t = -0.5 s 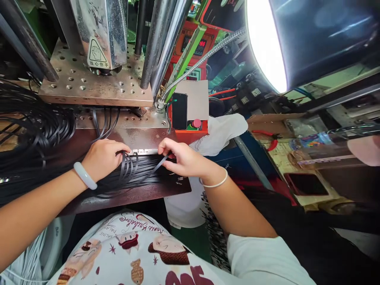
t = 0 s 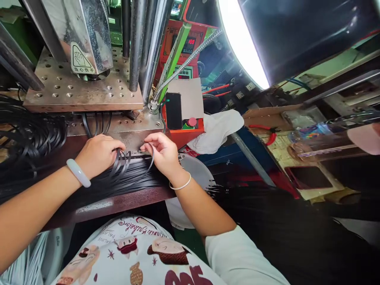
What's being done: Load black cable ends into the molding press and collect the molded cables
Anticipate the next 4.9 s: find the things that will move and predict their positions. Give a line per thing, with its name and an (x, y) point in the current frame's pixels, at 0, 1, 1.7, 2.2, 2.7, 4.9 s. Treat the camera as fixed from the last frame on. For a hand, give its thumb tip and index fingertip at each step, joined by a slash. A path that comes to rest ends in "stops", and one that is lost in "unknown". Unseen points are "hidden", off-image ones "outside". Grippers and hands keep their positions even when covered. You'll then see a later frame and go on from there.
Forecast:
slotted metal jig bar: (134, 153) (122, 159) (128, 157) (122, 157) (128, 156) (120, 157)
small bunch of black cables: (125, 164) (121, 175) (125, 175) (116, 173) (116, 173) (126, 175)
left hand: (117, 150)/(124, 152) (109, 154)/(116, 156) (109, 157)/(116, 155) (104, 152)/(108, 155) (100, 154)/(109, 156) (63, 111)/(88, 135)
right hand: (145, 143)/(142, 143) (139, 155)/(134, 160) (137, 163)/(141, 168) (138, 168)/(139, 167) (168, 148)/(162, 152) (184, 144)/(178, 144)

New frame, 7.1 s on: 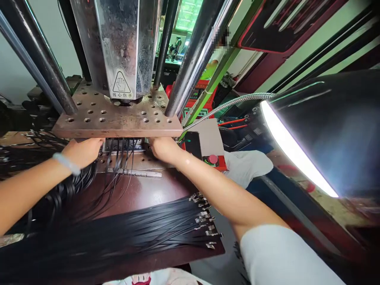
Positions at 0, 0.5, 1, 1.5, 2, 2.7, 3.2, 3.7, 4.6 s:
left hand: (111, 142)/(108, 148) (107, 177)/(104, 177) (90, 223)/(100, 205) (72, 263)/(75, 251) (71, 246)/(68, 234) unknown
right hand: (150, 142)/(144, 138) (161, 209)/(156, 184) unknown

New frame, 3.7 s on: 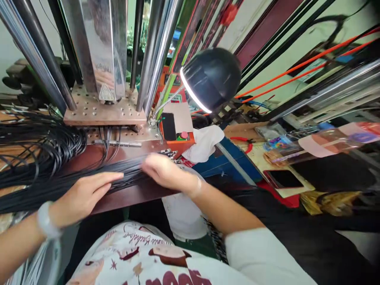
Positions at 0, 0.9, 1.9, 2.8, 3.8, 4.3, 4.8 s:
slotted metal jig bar: (118, 143) hidden hidden (124, 150) (136, 159) stops
small bunch of black cables: hidden (132, 154) (136, 151) (99, 135) (130, 172) (138, 180) (161, 173)
left hand: (109, 183)/(119, 176) (139, 158)/(127, 160) (148, 152)/(141, 156) (132, 118)/(134, 124) (132, 150)/(137, 153) (134, 157)/(137, 161) (141, 164)/(140, 170)
right hand: (143, 172)/(139, 174) (152, 179)/(150, 177) (160, 147)/(155, 141) (137, 151)/(135, 149) (143, 152)/(140, 154) (143, 157)/(140, 162) unknown

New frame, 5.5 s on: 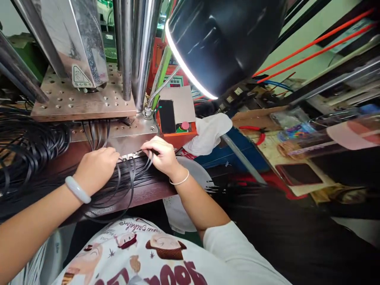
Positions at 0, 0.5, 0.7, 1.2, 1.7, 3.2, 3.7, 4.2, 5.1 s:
slotted metal jig bar: hidden hidden hidden (97, 105) (97, 105) hidden (109, 129) (111, 124) (111, 124)
small bunch of black cables: (96, 133) (96, 133) (96, 133) (96, 133) (96, 133) hidden (122, 145) (114, 155) (2, 108)
small bunch of black cables: (129, 173) (121, 174) (123, 175) (130, 173) (127, 174) (134, 177) stops
left hand: (113, 158)/(118, 159) (112, 153)/(117, 155) (113, 155)/(119, 158) (115, 159)/(124, 160) (106, 155)/(112, 157) unknown

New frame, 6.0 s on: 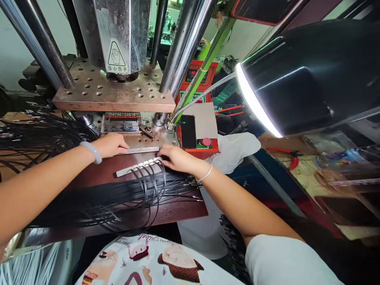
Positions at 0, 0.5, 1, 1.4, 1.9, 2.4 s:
slotted metal jig bar: (140, 165) (127, 125) (122, 127) (124, 128) (120, 124) (120, 124)
small bunch of black cables: (151, 184) (130, 147) (122, 143) stops
left hand: (124, 149)/(125, 151) (108, 137)/(113, 134) unknown
right hand: (162, 162)/(157, 159) (149, 128)/(147, 128) (144, 115)/(140, 114) (135, 127)/(135, 124) unknown

